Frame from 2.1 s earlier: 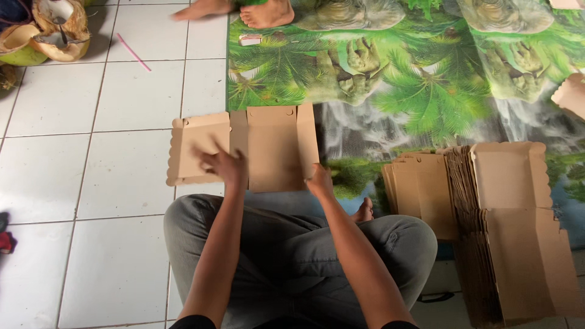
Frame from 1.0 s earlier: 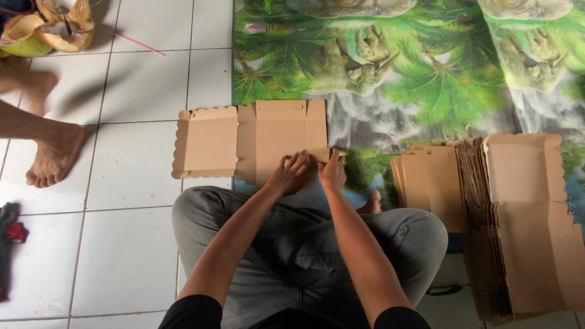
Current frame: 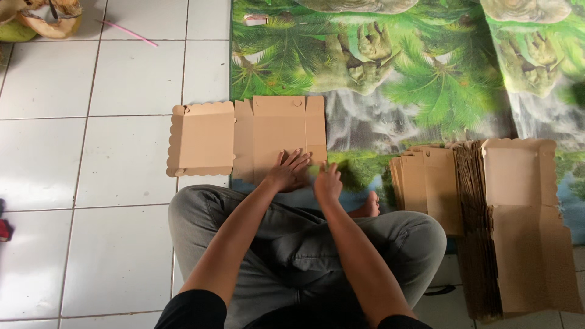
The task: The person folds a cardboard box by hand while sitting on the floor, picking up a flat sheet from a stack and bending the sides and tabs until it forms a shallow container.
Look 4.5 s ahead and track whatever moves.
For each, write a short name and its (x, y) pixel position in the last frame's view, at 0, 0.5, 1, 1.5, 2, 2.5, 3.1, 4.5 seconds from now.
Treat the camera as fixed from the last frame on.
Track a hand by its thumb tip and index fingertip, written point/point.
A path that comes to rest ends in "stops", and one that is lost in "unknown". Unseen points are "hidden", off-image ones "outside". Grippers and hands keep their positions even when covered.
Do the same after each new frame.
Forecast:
brown cardboard box blank with scalloped lid: (250, 139) (249, 138) (249, 138) (249, 138) (250, 139) (253, 138) (260, 136) (261, 135)
left hand: (304, 184)/(308, 160) (303, 185)/(308, 160) (302, 185)/(308, 160) (302, 184)/(307, 158) (300, 185)/(307, 158) (292, 170)/(295, 156) (284, 157)/(276, 140) (273, 151)/(265, 135)
right hand: (322, 174)/(323, 163) (329, 180)/(329, 163) (324, 179)/(329, 162) (313, 178)/(316, 160) (299, 173)/(304, 166) (314, 176)/(314, 161) (311, 166)/(317, 152) (278, 178)/(280, 159)

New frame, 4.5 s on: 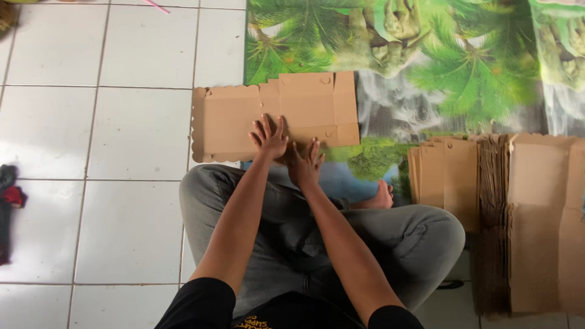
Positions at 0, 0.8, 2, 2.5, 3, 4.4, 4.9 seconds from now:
brown cardboard box blank with scalloped lid: (275, 117) (275, 117) (276, 119) (279, 119) (298, 114) stops
left hand: (287, 134)/(279, 117) (289, 133)/(277, 117) (289, 136)/(278, 118) (301, 133)/(282, 119) (293, 155)/(304, 135) (286, 136)/(276, 136) (287, 136)/(278, 135)
right hand: (290, 162)/(294, 143) (307, 160)/(314, 139) (309, 155)/(329, 143) (292, 163)/(304, 148) (302, 168)/(322, 139) (304, 160)/(302, 143) (303, 166)/(302, 145)

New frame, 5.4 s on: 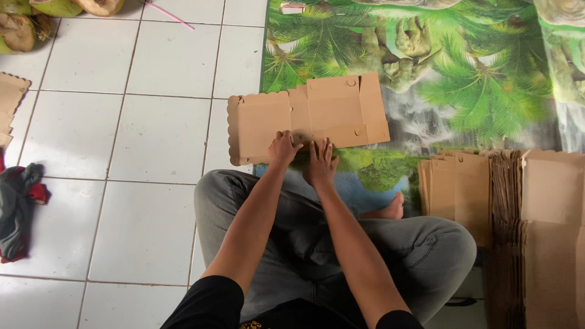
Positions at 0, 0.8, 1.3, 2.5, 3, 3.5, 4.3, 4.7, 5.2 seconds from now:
brown cardboard box blank with scalloped lid: (307, 119) (357, 124) (360, 125) (356, 126) stops
left hand: (300, 144)/(291, 142) (281, 141)/(276, 132) (294, 144)/(289, 140) (299, 171)/(293, 159) (304, 177)/(298, 157) (304, 174)/(296, 156) (309, 187)/(298, 159) (313, 183)/(302, 158) (311, 198)/(304, 168)
right hand: (315, 166)/(313, 142) (342, 165)/(352, 150) (343, 165)/(354, 149) (289, 118)/(290, 111) (300, 149)/(288, 135) (297, 140)/(286, 131) (295, 121)/(285, 108) (299, 164)/(290, 156) (295, 126)/(282, 112)

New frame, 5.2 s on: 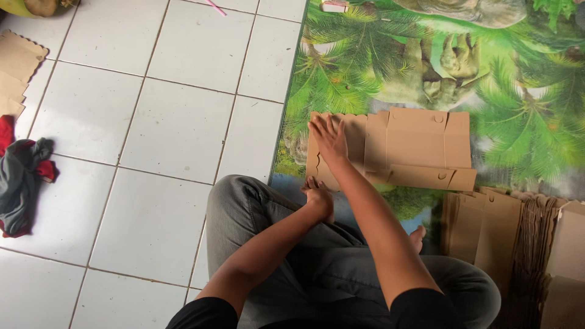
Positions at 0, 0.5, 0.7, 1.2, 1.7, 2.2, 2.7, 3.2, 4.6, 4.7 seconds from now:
brown cardboard box blank with scalloped lid: (388, 150) (387, 147) (388, 148) (389, 149) (370, 147) (293, 131) (323, 117) (330, 121) (336, 126) (334, 126)
left hand: (329, 221)/(325, 186) (335, 217)/(326, 184) (334, 218)/(326, 186) (335, 223)/(324, 185) (324, 174)/(310, 149) (339, 175)/(316, 153) (332, 177)/(325, 148) (340, 160)/(331, 145) (341, 182)/(333, 154) (338, 182)/(330, 153)
right hand: (323, 140)/(310, 123) (320, 188)/(307, 172) (326, 171)/(311, 158) (321, 146)/(311, 131) (433, 169)/(465, 170) (342, 190)/(358, 175) (366, 183)/(372, 180) (319, 205)/(329, 194) (353, 185)/(377, 181) (349, 182)/(374, 175)

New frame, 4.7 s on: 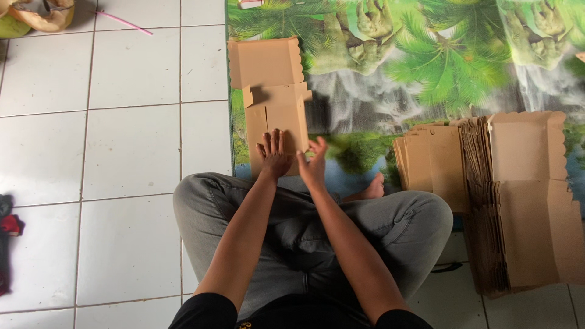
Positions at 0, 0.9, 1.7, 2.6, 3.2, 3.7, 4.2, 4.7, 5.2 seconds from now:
left hand: (296, 156)/(281, 132) (293, 158)/(286, 134) (289, 161)/(285, 135) (304, 172)/(285, 140) (292, 169)/(288, 147) (286, 140)/(287, 121) (295, 147)/(291, 115) (296, 143)/(291, 116) (298, 140)/(290, 116)
right hand: (298, 148)/(320, 137) (281, 145)/(294, 136) (279, 158)/(292, 149) (274, 120)/(289, 110) (287, 157)/(298, 148) (301, 119)/(311, 108) (284, 123)/(296, 107) (274, 110)/(292, 94) (276, 105)/(293, 91)

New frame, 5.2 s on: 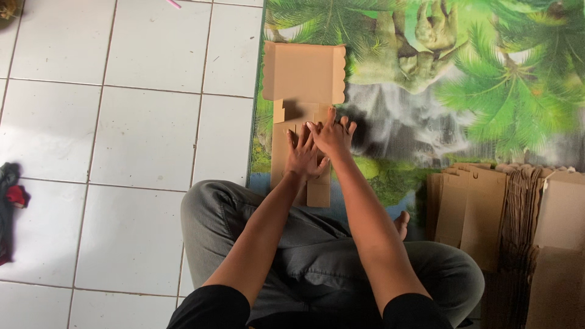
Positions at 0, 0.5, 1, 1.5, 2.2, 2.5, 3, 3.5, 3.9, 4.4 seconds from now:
left hand: (327, 160)/(322, 131) (321, 156)/(325, 129) (326, 159)/(320, 131) (319, 159)/(323, 130) (328, 158)/(319, 132) (317, 156)/(324, 129) (294, 162)/(291, 154) (292, 171)/(270, 148) (273, 159)/(268, 132) (275, 157)/(270, 146)
right hand: (310, 121)/(332, 106) (304, 150)/(329, 128) (300, 120)/(328, 99) (304, 152)/(329, 131) (302, 125)/(328, 102) (304, 148)/(330, 125) (329, 186)/(350, 159) (305, 190)/(309, 176) (327, 179)/(341, 155) (336, 182)/(342, 162)

